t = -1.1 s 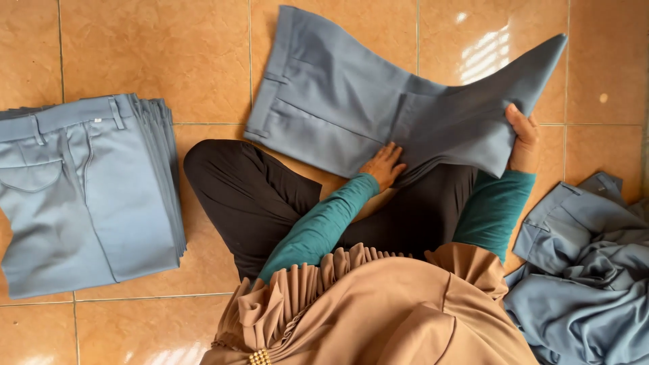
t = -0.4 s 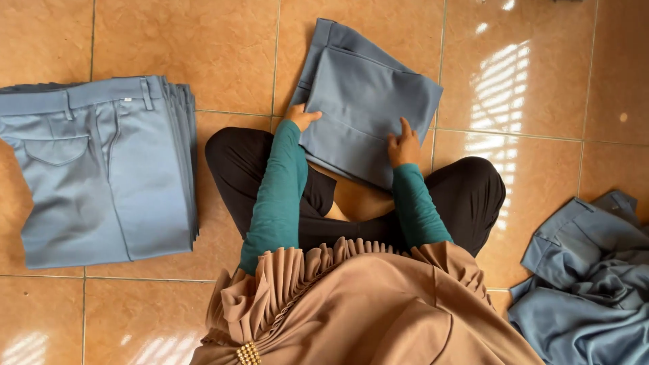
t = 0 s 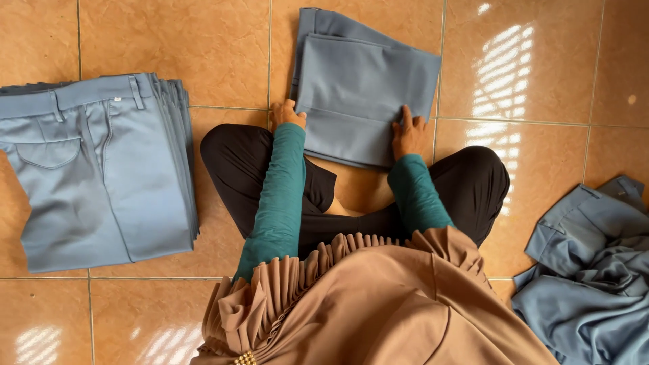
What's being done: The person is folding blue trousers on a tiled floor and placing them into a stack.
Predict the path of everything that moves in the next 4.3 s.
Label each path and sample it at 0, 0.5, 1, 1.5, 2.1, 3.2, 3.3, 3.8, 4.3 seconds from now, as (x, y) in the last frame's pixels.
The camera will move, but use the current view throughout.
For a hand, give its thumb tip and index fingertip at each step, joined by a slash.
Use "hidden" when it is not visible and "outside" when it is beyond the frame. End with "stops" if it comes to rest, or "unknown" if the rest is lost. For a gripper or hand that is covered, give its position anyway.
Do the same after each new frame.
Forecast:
left hand: (302, 115)/(294, 105) (364, 120)/(363, 100) (366, 101)/(363, 78) (358, 61)/(358, 38) (383, 65)/(383, 40) (384, 67)/(379, 43) (384, 86)/(378, 61) (353, 109)/(345, 87) (325, 107)/(307, 87)
right hand: (393, 124)/(404, 106) (366, 123)/(369, 104) (382, 98)/(388, 82) (397, 65)/(407, 46) (389, 51)/(402, 48) (416, 97)/(428, 84) (399, 104)/(410, 88) (395, 114)/(407, 97) (386, 122)/(395, 104)

